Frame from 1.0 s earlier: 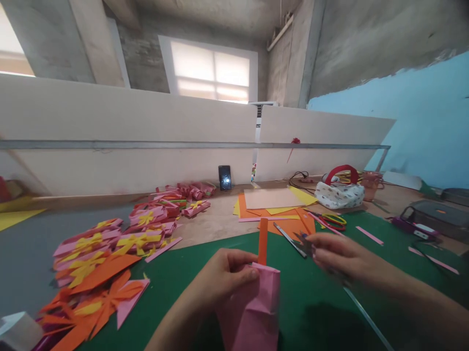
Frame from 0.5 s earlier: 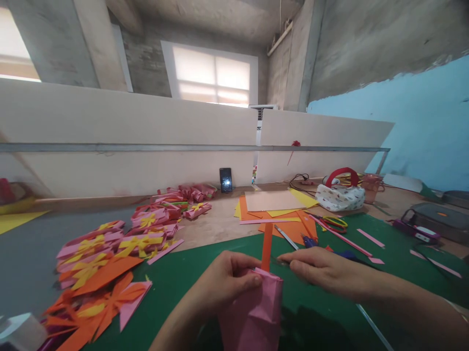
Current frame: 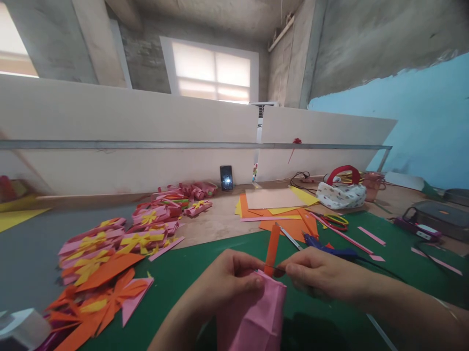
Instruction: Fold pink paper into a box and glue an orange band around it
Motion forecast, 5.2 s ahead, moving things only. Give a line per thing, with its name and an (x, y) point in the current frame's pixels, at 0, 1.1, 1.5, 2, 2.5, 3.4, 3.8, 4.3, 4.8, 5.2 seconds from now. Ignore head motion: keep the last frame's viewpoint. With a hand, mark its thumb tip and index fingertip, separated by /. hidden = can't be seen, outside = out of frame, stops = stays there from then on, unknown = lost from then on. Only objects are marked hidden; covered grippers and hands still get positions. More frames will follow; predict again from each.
pink paper box with orange band: (255, 316) (254, 320) (254, 312) (248, 248) (260, 293) (253, 288) (253, 290) (253, 290) (257, 287) (264, 266)
metal thread snips: (278, 271) (276, 273) (277, 234) (279, 241) stops
blue hot glue gun: (326, 250) (326, 250) (326, 250) (326, 250) (316, 257) (299, 270) (298, 271) (299, 272) (335, 233) (343, 235)
left hand: (268, 285)/(273, 288) (269, 287)/(271, 293) (268, 277)/(268, 276) (255, 245)/(257, 238) (260, 256)/(256, 252) (260, 258)/(261, 250) (261, 259)/(264, 251) (262, 259)/(264, 251) (260, 262)/(261, 251) (258, 261)/(258, 263)
right hand: (281, 270)/(296, 293) (282, 275)/(305, 291) (274, 244)/(278, 258) (336, 244)/(321, 241) unknown

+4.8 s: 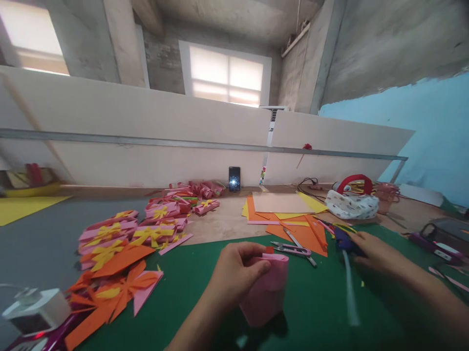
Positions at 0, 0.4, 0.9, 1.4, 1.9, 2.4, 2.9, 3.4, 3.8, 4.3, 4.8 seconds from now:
pink paper box with orange band: (267, 291) (275, 270) (279, 278) (278, 278) (275, 277) (276, 275) (274, 273) (273, 271) (272, 269) (273, 274) (273, 273)
blue hot glue gun: (347, 243) (358, 245) stops
left hand: (270, 265)/(271, 254) (269, 264)/(268, 266) (269, 270)/(274, 271) (273, 269)/(273, 270) (282, 273)/(276, 273) (273, 273)/(276, 271) (269, 264)/(278, 268) (270, 263)/(276, 265) (268, 265)/(275, 267) stops
right hand: (347, 245)/(341, 239) (290, 262)/(283, 268) (293, 273)/(285, 286) (290, 274)/(290, 287) (294, 266)/(290, 275) (291, 265)/(286, 272) (286, 258)/(281, 264) (283, 256)/(274, 257) (280, 256)/(279, 260) (280, 251)/(271, 260) (280, 258)/(275, 263)

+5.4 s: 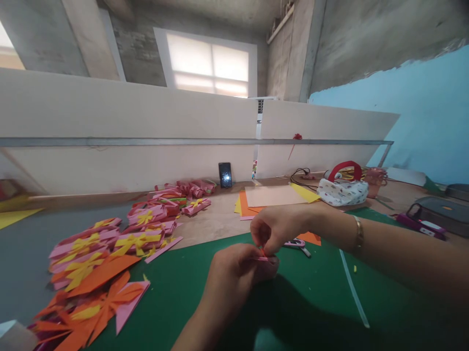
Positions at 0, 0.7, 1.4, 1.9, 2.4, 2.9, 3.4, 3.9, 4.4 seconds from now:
pink paper box with orange band: (266, 267) (261, 263) (259, 255) (257, 253) (251, 244) (254, 237) (263, 223) (248, 225) (249, 226)
left hand: (268, 261)/(269, 267) (263, 261)/(262, 263) (249, 258)/(257, 258) (250, 255)/(258, 260) (252, 256)/(261, 270) (257, 255)/(269, 251) (256, 248)/(248, 247) (250, 238)/(249, 245) (253, 238)/(249, 243)
right hand: (271, 259)/(264, 254) (269, 251)/(268, 256) (266, 249)/(266, 251) (269, 251)/(276, 257) (270, 246)/(277, 256) (276, 265)/(274, 273) (288, 236)/(284, 243) (270, 226)/(274, 221) (260, 224)/(266, 232)

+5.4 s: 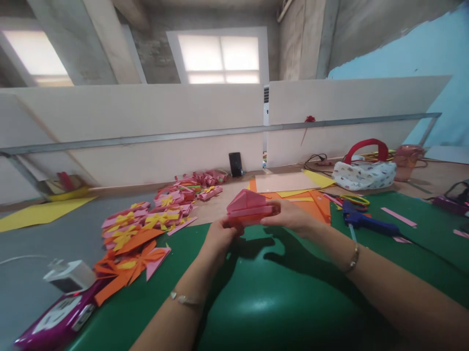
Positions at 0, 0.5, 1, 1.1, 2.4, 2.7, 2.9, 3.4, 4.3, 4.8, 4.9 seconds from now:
pink paper box with orange band: (250, 209) (252, 212) (260, 215) (259, 216) (255, 223) (254, 226) (255, 224) (259, 254) (258, 254) (273, 261) (234, 233)
long folded orange paper strip: hidden hidden hidden hidden hidden hidden hidden hidden (317, 197) (313, 225) (310, 229)
left hand: (245, 229)/(246, 223) (251, 238)/(255, 231) (256, 238)/(260, 230) (256, 228)/(258, 229) (249, 239)/(251, 237) (249, 225)/(254, 227) (254, 231)/(258, 231) (251, 229)/(248, 231) (247, 215)/(246, 212) (285, 296)/(291, 273) (267, 252)/(269, 262)
right hand: (262, 223)/(258, 208) (265, 214)/(259, 211) (266, 226)/(259, 226) (267, 227)/(260, 231) (257, 238)/(252, 236) (257, 236)/(253, 241) (258, 231)/(247, 229) (297, 168)/(295, 183) (315, 207)/(317, 204) (339, 256)/(332, 249) (342, 261)/(334, 258)

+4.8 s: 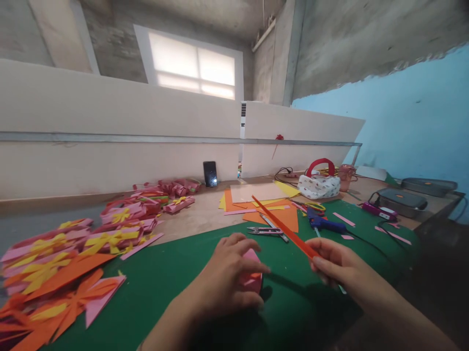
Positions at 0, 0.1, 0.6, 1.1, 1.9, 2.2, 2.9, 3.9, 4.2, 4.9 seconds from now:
pink paper box with orange band: (251, 272) (210, 248) (196, 236) stops
blue hot glue gun: (321, 222) (321, 222) (321, 222) (334, 222) (308, 256) (316, 251) (301, 255) (252, 266) (237, 269) (253, 265)
long folded orange paper strip: (286, 231) (283, 235) (272, 265) (258, 262) (256, 275) (259, 273) (257, 275) (227, 287) (218, 294) (226, 289)
left hand: (264, 305)/(269, 280) (245, 264)/(247, 273) (250, 265)/(254, 274) (243, 263)/(236, 277) (244, 273)/(239, 288) (244, 274)/(241, 286) (244, 276)/(239, 286) (207, 301)/(219, 293) (205, 294)/(220, 288) (207, 293)/(220, 284)
right hand: (307, 257)/(301, 251) (310, 261)/(303, 259) (308, 236)/(298, 239) (332, 233)/(330, 239) (319, 269)/(323, 281) (326, 261)/(330, 274) (312, 268)/(322, 278) (264, 280)/(271, 282) (247, 284)/(256, 285) (262, 278)/(270, 282)

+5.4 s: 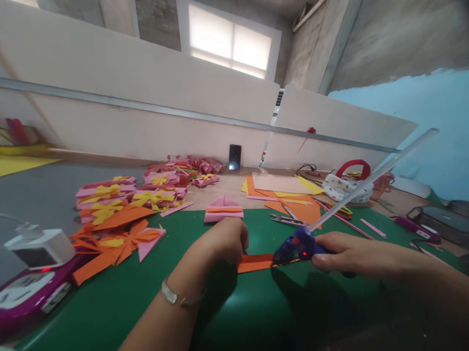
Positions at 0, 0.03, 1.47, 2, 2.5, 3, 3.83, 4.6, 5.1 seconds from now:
blue hot glue gun: (298, 248) (294, 249) (365, 231) stops
long folded orange paper strip: (254, 262) (254, 262) (270, 254) (273, 258) (272, 259) (283, 257) (279, 256) (302, 253) (298, 254)
left hand: (233, 262)/(246, 257) (233, 262)/(246, 257) (237, 251)/(244, 254) (259, 257)/(266, 267) (274, 265)/(272, 272) (269, 266)/(275, 272) (277, 259)/(272, 265) (274, 261)/(269, 271) (299, 279)/(295, 236)
right hand: (310, 261)/(316, 270) (306, 262)/(310, 270) (304, 254)/(291, 246) (295, 263)/(293, 263) (290, 266)/(280, 259) (325, 264)/(325, 273) (290, 256)/(291, 268) (336, 255)/(333, 261) (321, 238)/(314, 252)

